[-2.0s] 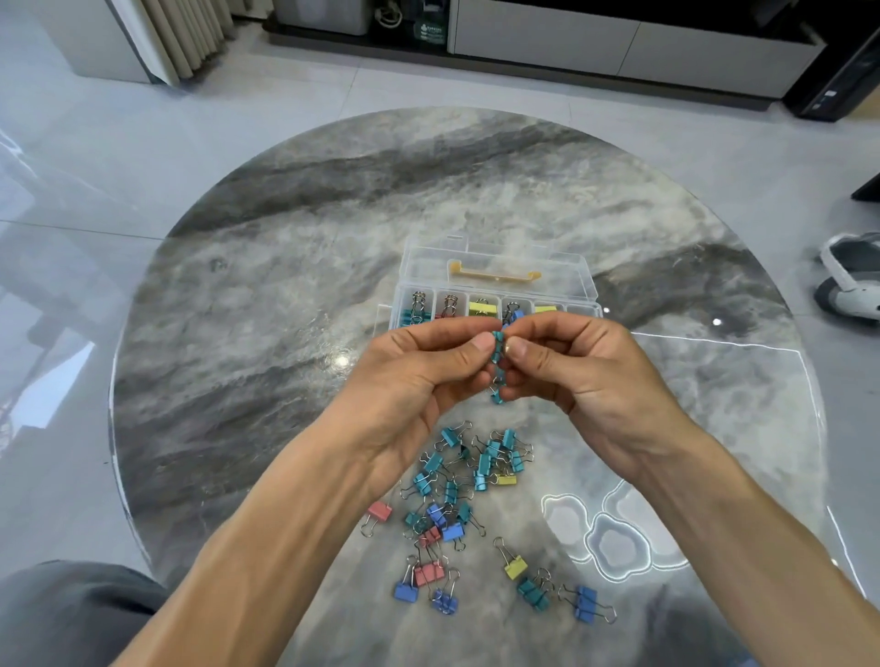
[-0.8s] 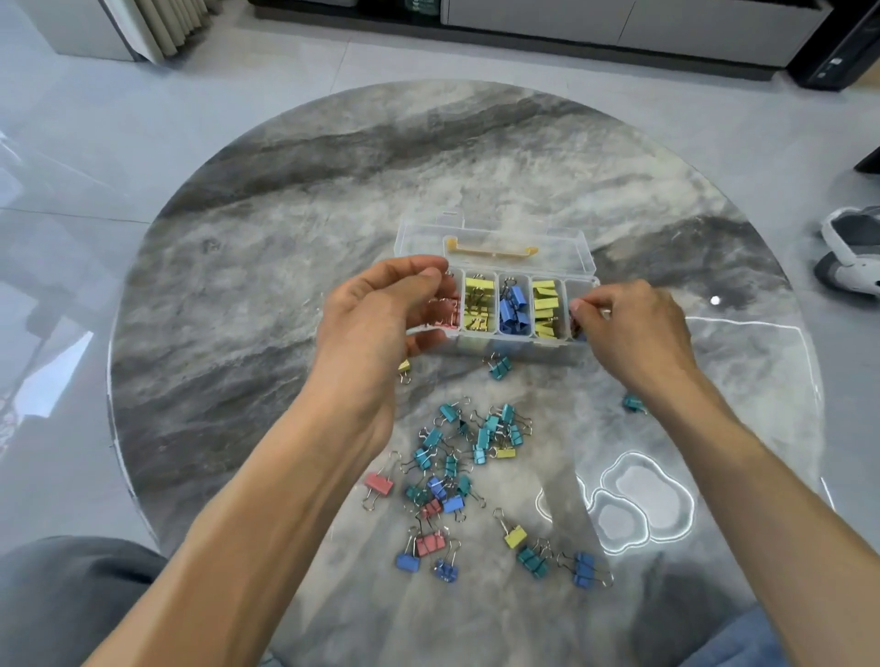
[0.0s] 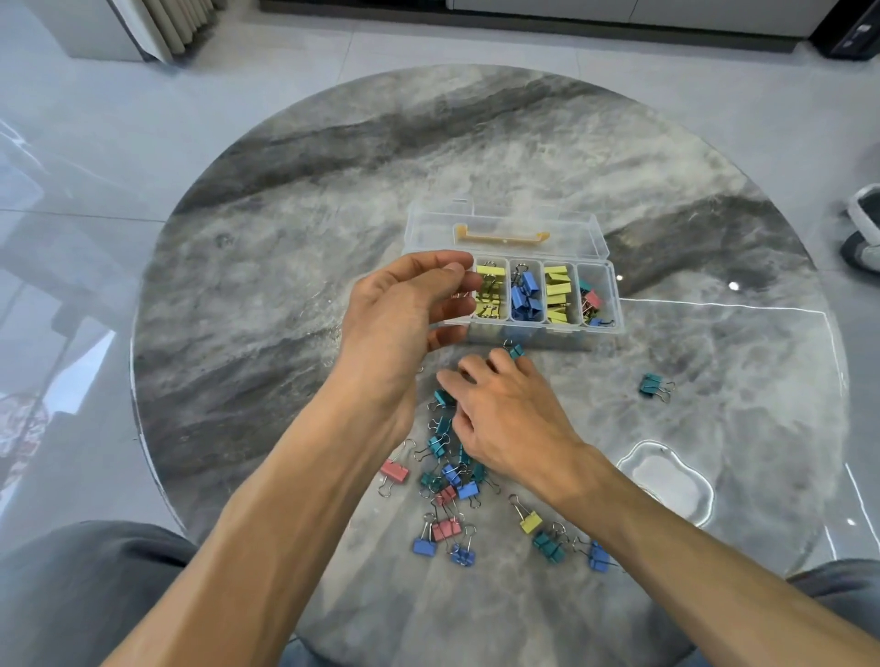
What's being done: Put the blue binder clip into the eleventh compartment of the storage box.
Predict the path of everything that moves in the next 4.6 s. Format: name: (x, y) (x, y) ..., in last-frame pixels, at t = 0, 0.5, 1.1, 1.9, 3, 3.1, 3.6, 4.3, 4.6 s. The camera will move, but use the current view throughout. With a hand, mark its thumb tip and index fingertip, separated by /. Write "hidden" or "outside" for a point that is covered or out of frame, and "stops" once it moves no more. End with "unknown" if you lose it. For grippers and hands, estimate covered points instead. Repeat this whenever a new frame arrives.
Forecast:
teal binder clip: (443, 397) (445, 399) (508, 344) (592, 272) hidden hidden hidden hidden hidden
teal binder clip: hidden hidden hidden (493, 383) (520, 345) (523, 344) (530, 325) (588, 282) (588, 282)
left hand: (453, 275)/(471, 266) (457, 278)/(475, 268) (476, 323)/(487, 314) (462, 273)/(471, 262) (521, 321)/(531, 320) (528, 318)/(533, 319) (525, 309)/(505, 309) (439, 235)/(476, 264) (438, 237)/(474, 268)
right hand: (449, 403)/(443, 371) (468, 418)/(463, 392) (481, 333)/(484, 344) (595, 284)/(595, 309) (523, 339)/(521, 375) (525, 328)/(521, 364) (528, 311)/(519, 353) (587, 261)/(609, 305) (503, 394)/(520, 378)

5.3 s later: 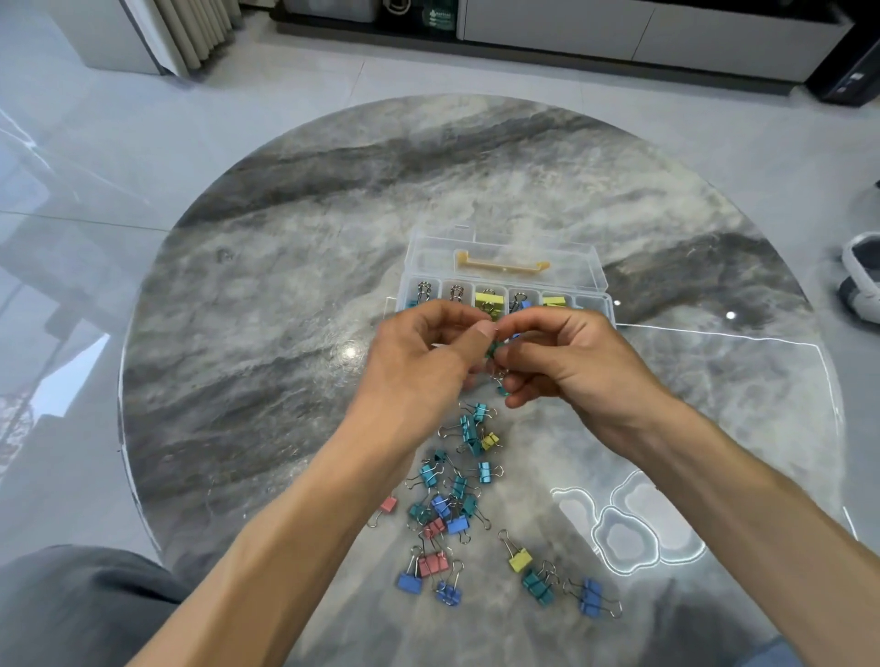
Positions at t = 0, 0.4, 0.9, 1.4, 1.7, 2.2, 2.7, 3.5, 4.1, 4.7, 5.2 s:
teal binder clip: (494, 349) (504, 326) (504, 307) hidden hidden hidden hidden hidden hidden hidden hidden
teal binder clip: (480, 411) (480, 411) (480, 411) (480, 411) (483, 407) (471, 332) (494, 341) (590, 324) hidden hidden hidden
teal binder clip: (503, 386) (503, 386) (503, 386) (503, 386) (503, 386) (503, 386) (503, 386) (503, 386) (503, 386) (474, 385) (484, 325)
left hand: (483, 327)/(491, 326) (494, 335)/(497, 327) (474, 319)/(495, 332) (456, 299)/(471, 305) (459, 302)/(481, 314) (440, 313)/(474, 308) (486, 308)/(502, 330) (442, 268)/(480, 295) (449, 277)/(485, 300) (450, 313)/(477, 305) (468, 309)/(480, 327)
right hand: (497, 358)/(489, 341) (502, 345)/(503, 340) (516, 338)/(526, 324) (503, 357)/(506, 360) (481, 402)/(485, 402) (480, 330)/(496, 318) (507, 314)/(513, 304) (596, 309)/(597, 313) (513, 344)/(504, 349) (484, 380)/(486, 383) (506, 324)/(509, 331)

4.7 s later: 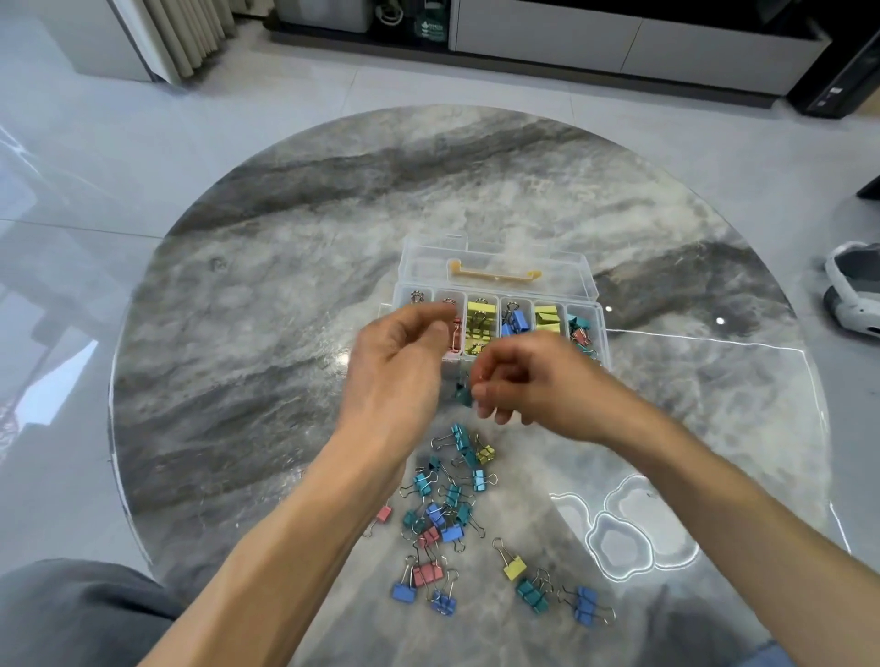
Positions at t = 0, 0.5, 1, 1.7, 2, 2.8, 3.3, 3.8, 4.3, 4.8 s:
teal binder clip: (465, 393) (473, 335) (470, 311) (497, 377) (479, 345) (408, 327) (408, 327) hidden hidden hidden
teal binder clip: (636, 430) (636, 430) (636, 430) (636, 430) hidden hidden (627, 434) (487, 360) (506, 307) (544, 321)
left hand: (440, 322)/(467, 315) (458, 319)/(469, 336) (483, 325)/(466, 324) (503, 385)/(495, 324) (403, 386)/(383, 327) (375, 400)/(373, 340) (413, 426)/(424, 364) (525, 378)/(500, 372) (477, 329)/(505, 330) (509, 342)/(532, 373)
right hand: (474, 389)/(477, 391) (495, 334)/(499, 340) (491, 336)/(496, 349) (505, 397)/(493, 372) (482, 361)/(482, 339) (458, 296)/(451, 303) (631, 429)/(636, 428) (510, 372)/(529, 360) (524, 308)/(502, 326) (581, 274)/(489, 318)

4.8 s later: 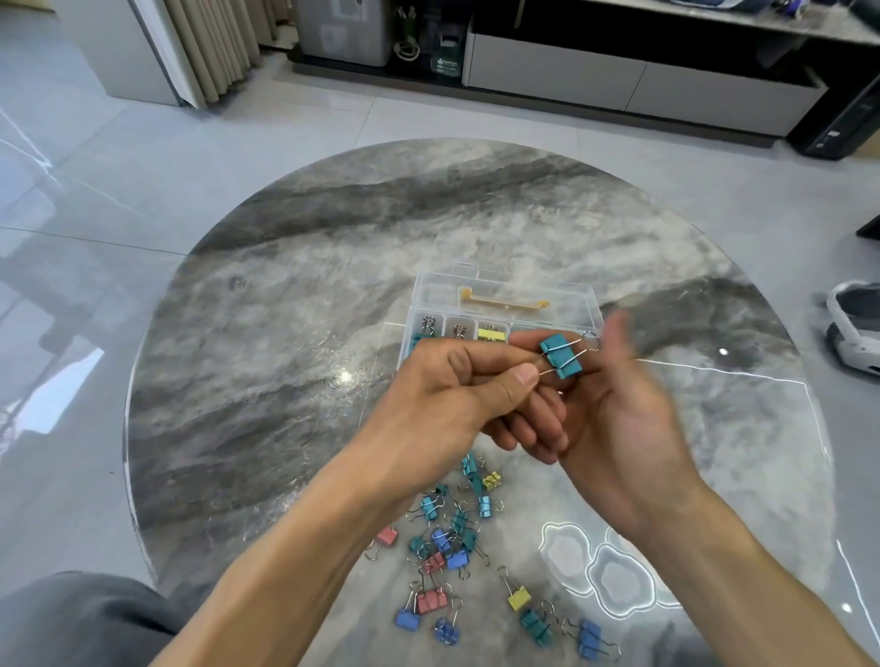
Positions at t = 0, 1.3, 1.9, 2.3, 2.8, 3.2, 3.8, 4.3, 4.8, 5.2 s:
teal binder clip: (561, 356) (426, 353) (420, 357) stops
teal binder clip: (343, 493) (343, 493) (343, 493) (334, 489) (514, 374) (527, 361) (492, 394) (466, 408) (427, 308) (420, 343)
left hand: (524, 374)/(546, 404) (364, 299)/(393, 297) (369, 302)/(393, 301) (359, 315)/(399, 309) (496, 395)/(521, 384) (528, 379)/(550, 378) (509, 404)/(516, 388) (473, 422)/(474, 362) (380, 346)/(361, 308) (383, 351)/(365, 315)
right hand: (596, 313)/(507, 350) (427, 338)/(445, 355) (426, 346)/(432, 352) (333, 482)/(337, 471) (525, 386)/(536, 359) (529, 375)/(542, 354) (501, 394)/(509, 389) (474, 418)/(470, 408) (431, 306)/(440, 311) (427, 327)/(435, 336)

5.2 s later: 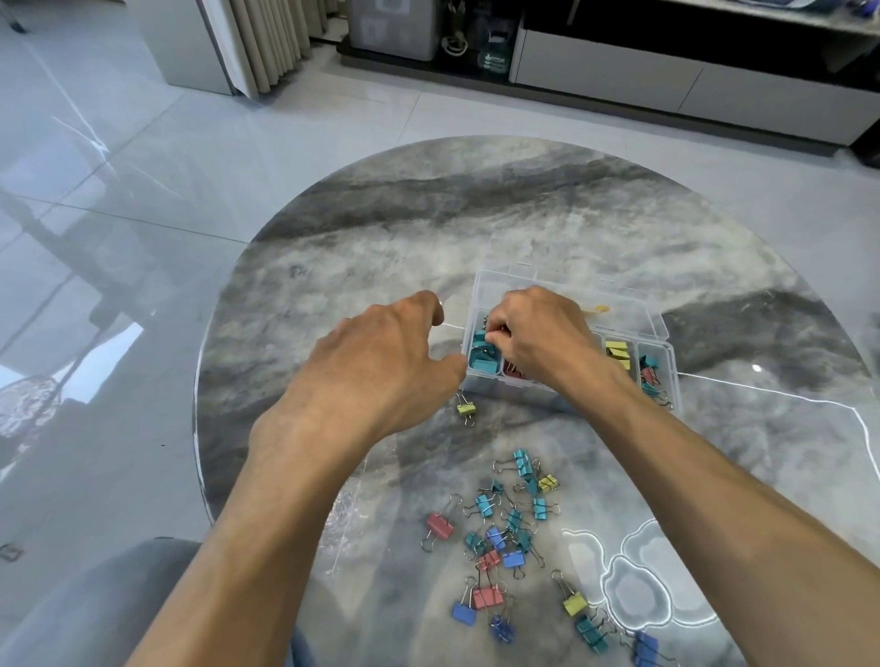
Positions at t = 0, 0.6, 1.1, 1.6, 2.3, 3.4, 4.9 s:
teal binder clip: (523, 462) (523, 451) (582, 363) (579, 335) (577, 322) (565, 345) (503, 298)
left hand: (463, 348)/(442, 310) (489, 382)/(481, 353) (574, 388)/(592, 371) (584, 365)/(576, 357) (582, 343)/(570, 317) (509, 300)/(523, 281) (490, 270)/(505, 263)
right hand: (488, 325)/(494, 335) (520, 451)/(538, 466) (601, 368)/(593, 377) (607, 353)/(597, 354) (564, 366)/(558, 373) (561, 358)/(573, 341) (501, 304)/(511, 304)

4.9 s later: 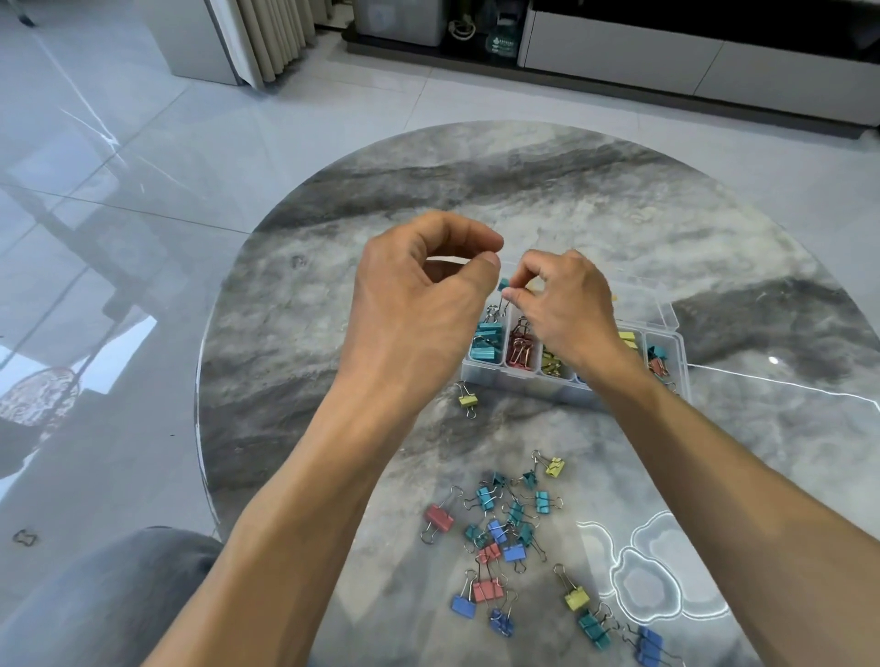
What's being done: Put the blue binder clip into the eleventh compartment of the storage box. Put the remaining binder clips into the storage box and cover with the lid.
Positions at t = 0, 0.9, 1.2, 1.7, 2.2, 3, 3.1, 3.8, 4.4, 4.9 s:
teal binder clip: (505, 286) (493, 310) (486, 322) (488, 316) (490, 316) (490, 316) (490, 316) (490, 316) hidden hidden
small yellow binder clip: (554, 466) (554, 466) (554, 466) (554, 466) (554, 466) hidden hidden (593, 379) (666, 373) (667, 384)
left hand: (486, 255)/(502, 247) (487, 252)/(502, 247) (483, 252)/(498, 244) (483, 250)/(501, 245) (492, 255)/(506, 249) (598, 362)/(605, 370) (605, 364)/(606, 370) (598, 400)/(612, 316) (558, 338)/(567, 322) (481, 319)/(516, 307)
right hand: (503, 292)/(513, 293) (495, 308)/(501, 302) (482, 320)/(492, 316) (466, 315)/(483, 309) (516, 355)/(528, 352) (601, 364)/(604, 367) (592, 374)/(598, 381) (589, 374)/(588, 375) (656, 355)/(659, 358) (619, 342)/(616, 349)

